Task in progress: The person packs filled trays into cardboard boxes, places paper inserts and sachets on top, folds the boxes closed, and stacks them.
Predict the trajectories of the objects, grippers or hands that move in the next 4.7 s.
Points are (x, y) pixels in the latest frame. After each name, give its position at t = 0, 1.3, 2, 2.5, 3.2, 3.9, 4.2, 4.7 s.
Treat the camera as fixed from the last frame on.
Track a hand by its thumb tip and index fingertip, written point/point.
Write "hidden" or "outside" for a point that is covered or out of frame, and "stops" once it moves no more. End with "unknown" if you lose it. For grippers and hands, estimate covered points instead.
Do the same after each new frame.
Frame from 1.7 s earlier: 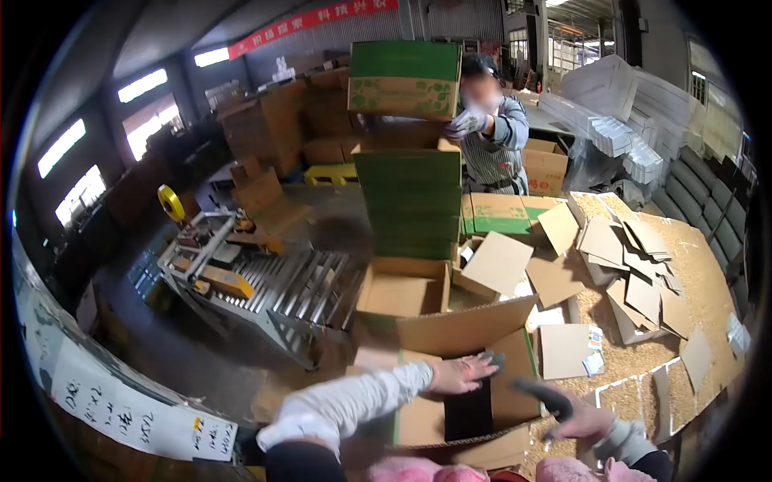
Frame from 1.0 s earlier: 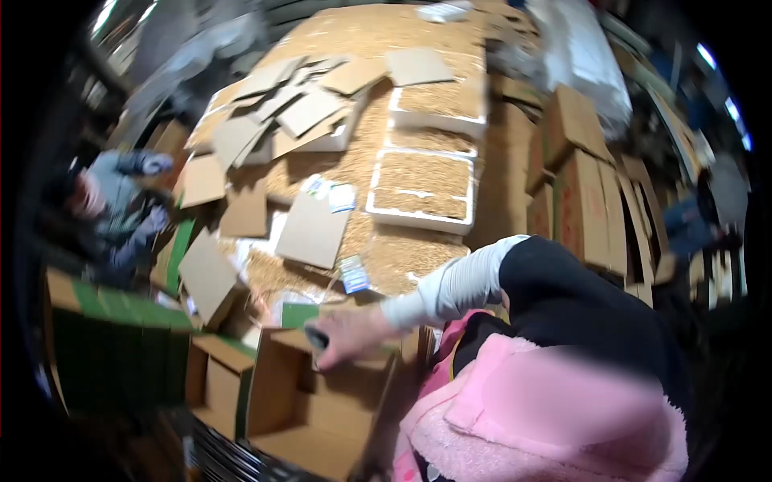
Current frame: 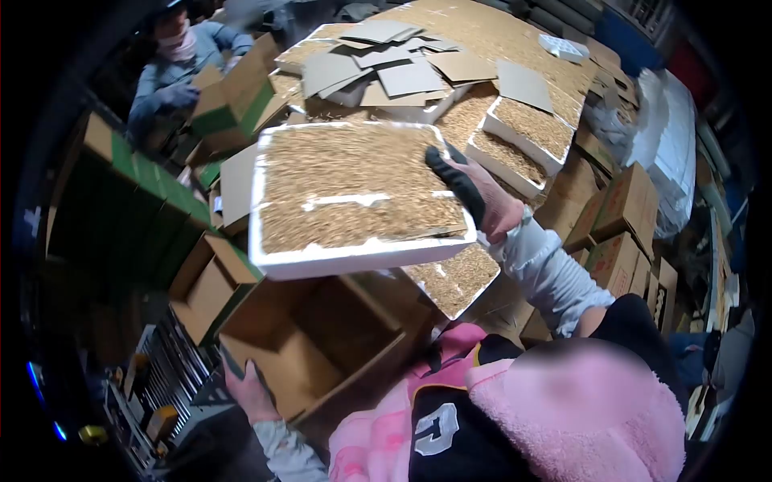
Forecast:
green and brown cardboard box: (314, 343) (339, 299) (339, 299) (339, 299) (301, 282) (188, 289) stops
green and brown cardboard box: (369, 289) (369, 289) (369, 289) (369, 289) (369, 289) (323, 355) (309, 351) (280, 387)
white foam tray of husks: (359, 196) (350, 297) (350, 297) (350, 297) hidden hidden hidden hidden
cardboard insert sheet: (370, 185) (370, 185) (329, 143) (314, 259) (183, 301) stops
small colorful sachet: (386, 148) (386, 148) (361, 94) hidden hidden hidden hidden hidden
left hand: (251, 357)/(229, 337) (238, 290)/(221, 272) (302, 128)/(302, 127) (308, 322)/(308, 293) (269, 321)/(239, 314) (254, 413)/(251, 413) (260, 412)/(234, 415) (235, 436)/(233, 416)
right hand: (434, 158)/(421, 158) (446, 193)/(441, 190) (400, 103)/(401, 97) (392, 183)/(385, 166) (334, 241)/(332, 219) (272, 307)/(252, 276) (307, 346)/(282, 317) (266, 345)/(253, 337)

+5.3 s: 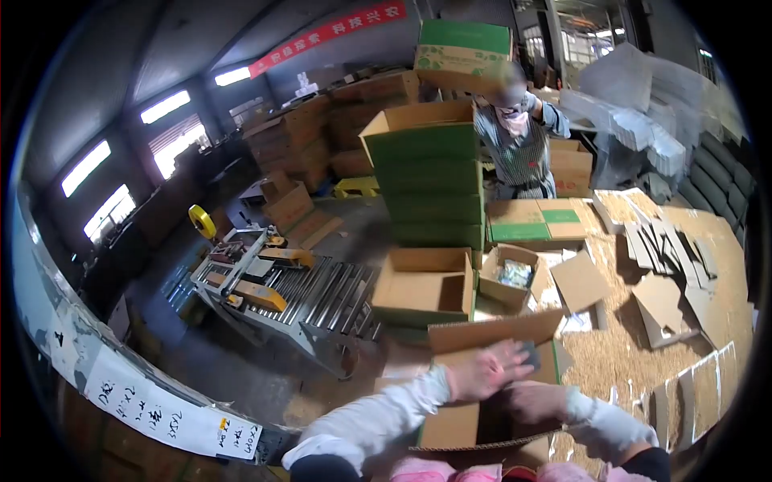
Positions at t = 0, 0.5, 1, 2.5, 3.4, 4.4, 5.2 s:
green and brown cardboard box: (489, 386) (491, 379) (466, 412) (479, 446) (524, 400) (524, 400) (488, 278)
cardboard insert sheet: (533, 344) (533, 344) (533, 344) hidden (542, 348) (524, 390) hidden
left hand: (489, 377)/(514, 359) (453, 347)/(437, 312) (394, 425)/(388, 405) (472, 353)/(481, 347) (528, 322)/(535, 298) (518, 429)/(524, 414) (408, 297)/(400, 284)
right hand: (520, 418)/(505, 411) (532, 389)/(564, 341) (532, 413)/(543, 395) (598, 373)/(579, 381) (549, 316)/(546, 313) (610, 390)/(612, 377) (530, 301)/(525, 286)

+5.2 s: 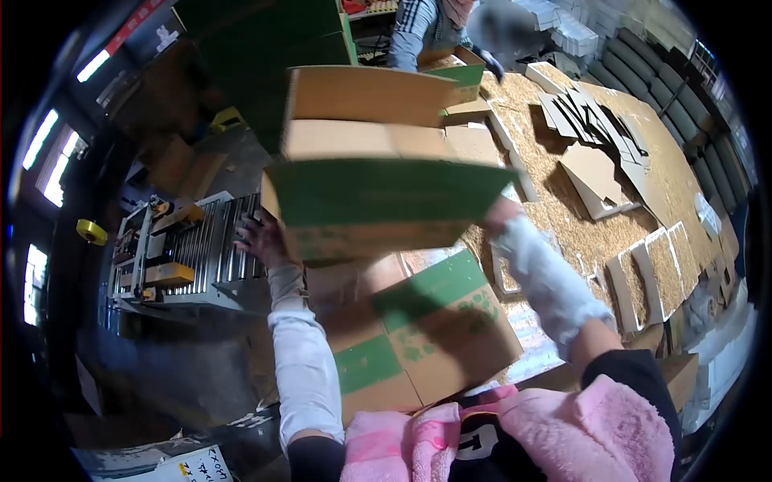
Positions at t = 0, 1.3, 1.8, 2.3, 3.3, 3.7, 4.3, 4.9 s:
green and brown cardboard box: (386, 169) (312, 179) stops
green and brown cardboard box: (410, 337) (436, 320) (381, 355) (401, 292) (429, 309) (397, 321) (389, 322) (451, 339)
white foam tray of husks: (591, 252) (591, 252) (591, 252) (591, 252) (591, 252) (591, 252) (549, 230) (510, 302)
left hand: (295, 220)/(282, 207) (351, 380)/(358, 358) (355, 335)/(355, 332) (413, 308)/(433, 284) (391, 412)/(372, 387) (340, 321)/(330, 299) (335, 315)/(317, 298) (409, 277)/(409, 257)
right hand: (448, 186)/(436, 169) (481, 318)/(480, 310) (466, 323)/(457, 303) (452, 308)/(431, 286) (480, 285)/(470, 272) (542, 299)/(541, 304) (548, 270)/(546, 273) (537, 299)/(537, 280)

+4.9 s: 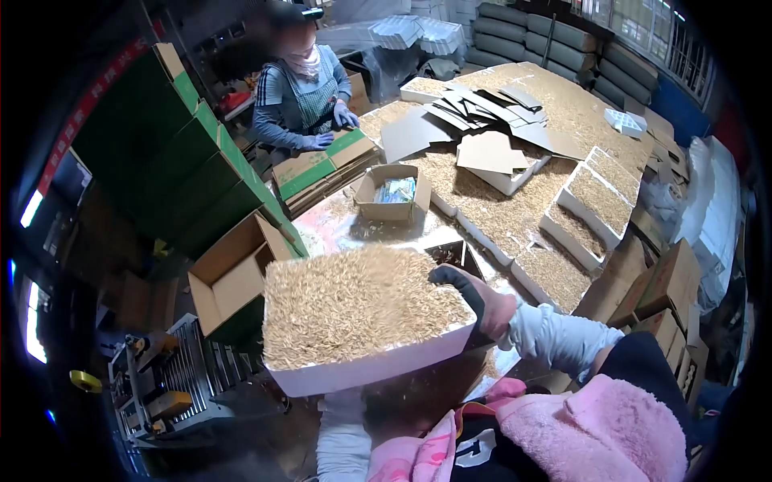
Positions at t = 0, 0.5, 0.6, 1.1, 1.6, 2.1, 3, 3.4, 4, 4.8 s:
green and brown cardboard box: (416, 361) (417, 329) (415, 331) (414, 332) (412, 318) (416, 322) (416, 322) (416, 322) (407, 322) (218, 275)
white foam tray of husks: (365, 316) (414, 316) (416, 321) (411, 332) (415, 321) (415, 321) (415, 321) (415, 321) hidden hidden
cardboard insert sheet: (485, 152) (485, 152) (485, 152) (485, 152) (485, 152) (484, 151) (220, 274) (435, 279) (389, 324) (389, 324)
left hand: (346, 327)/(342, 311) (345, 316)/(336, 299) (346, 321)/(335, 303) (356, 337)/(337, 318) (353, 328)/(338, 312) (364, 301)/(337, 294) (204, 364)/(180, 341) (420, 327)/(421, 299) (384, 342)/(364, 329) (226, 372)/(224, 365)
right hand: (443, 298)/(434, 283) (464, 293)/(466, 278) (461, 300)/(470, 278) (448, 295)/(444, 288) (407, 357)/(393, 350) (481, 164)/(479, 158) (492, 221)/(494, 214) (490, 232)/(486, 216) (449, 291)/(447, 273) (267, 253)/(267, 250)

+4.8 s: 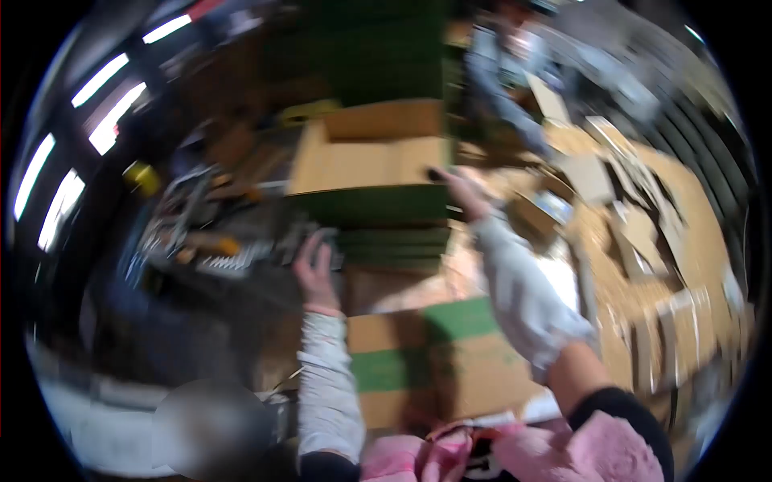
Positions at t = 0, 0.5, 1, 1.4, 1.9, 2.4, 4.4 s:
green and brown cardboard box: (434, 361) (407, 393) (529, 419) (563, 404) (578, 380) (571, 329) (540, 373)
left hand: (323, 251)/(323, 243) (384, 362)/(381, 358) (465, 383)/(439, 359) (548, 351)/(529, 346) (517, 302)/(513, 280) (592, 317)/(594, 300) (543, 269)/(546, 264)
right hand: (437, 175)/(434, 173) (449, 355)/(445, 337) (559, 367)/(553, 347) (613, 331)/(609, 315) (619, 339)/(618, 304) (606, 323)/(600, 288) (674, 297)/(659, 289)

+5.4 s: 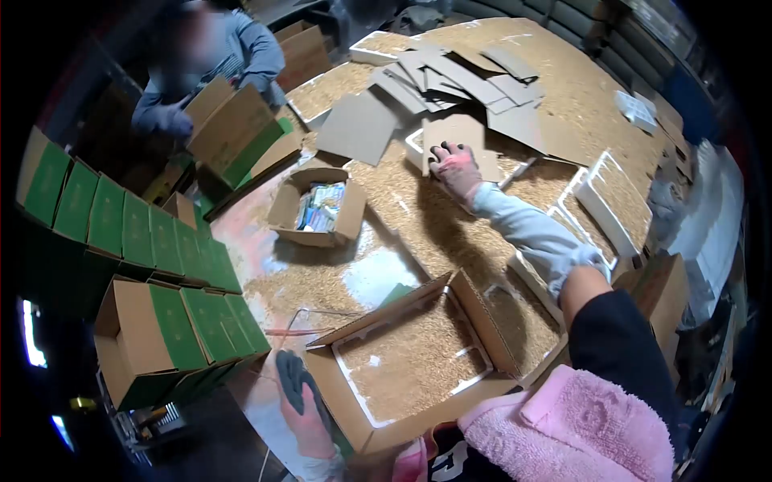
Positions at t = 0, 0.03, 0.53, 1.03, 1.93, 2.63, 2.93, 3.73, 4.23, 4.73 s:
green and brown cardboard box: (410, 361) (408, 362) (408, 362) (408, 362) (357, 371) (101, 359) stops
green and brown cardboard box: (339, 433) (339, 433) (339, 433) (339, 433) (339, 433) (339, 433) (376, 386) (343, 455) (343, 374) (349, 357)
cardboard insert sheet: (455, 145) (453, 141) (212, 252) (246, 365) (363, 355) (363, 355) hidden hidden hidden hidden
left hand: (304, 378)/(279, 354) (294, 372)/(267, 346) (216, 317)/(205, 310) outside/(199, 468) (307, 400)/(280, 375) (170, 458)/(161, 455) (322, 435)/(303, 438) (297, 458)/(300, 453) (368, 386)/(377, 362) (217, 396)/(176, 383)
right hand: (428, 169)/(429, 160) (426, 165)/(427, 157) (328, 205)/(316, 199) (437, 347)/(427, 344) (420, 353)/(421, 300) (149, 370)/(140, 305) (355, 400)/(332, 371) (354, 466)/(311, 473) (355, 414)/(320, 392) (375, 375)/(355, 339)

